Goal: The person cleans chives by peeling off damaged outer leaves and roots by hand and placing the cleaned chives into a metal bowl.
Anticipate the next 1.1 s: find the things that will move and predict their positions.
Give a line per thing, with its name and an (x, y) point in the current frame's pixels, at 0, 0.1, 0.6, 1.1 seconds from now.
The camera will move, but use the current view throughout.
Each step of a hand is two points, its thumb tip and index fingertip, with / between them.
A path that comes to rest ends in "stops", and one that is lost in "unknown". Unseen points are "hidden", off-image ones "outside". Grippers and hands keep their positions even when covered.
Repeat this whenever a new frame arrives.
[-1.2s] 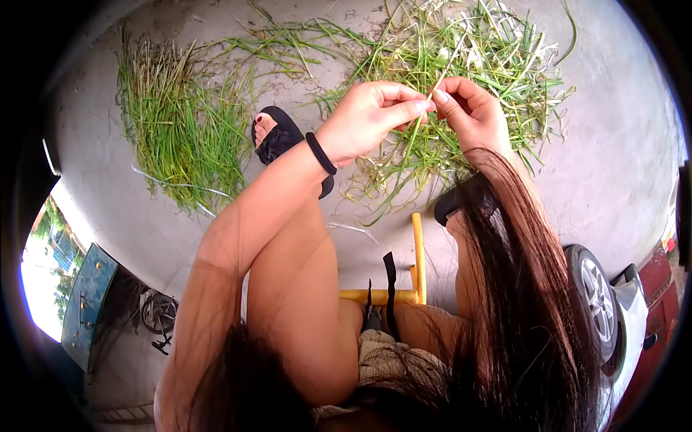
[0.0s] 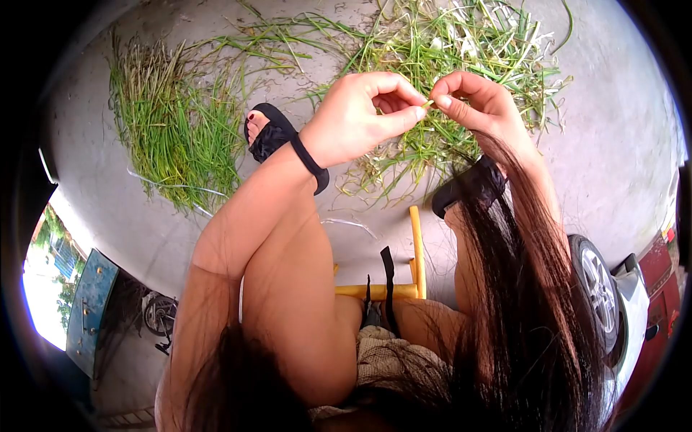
right hand: (441, 99)/(434, 98) (445, 96)/(433, 97) (443, 110)/(445, 98) (465, 94)/(463, 85)

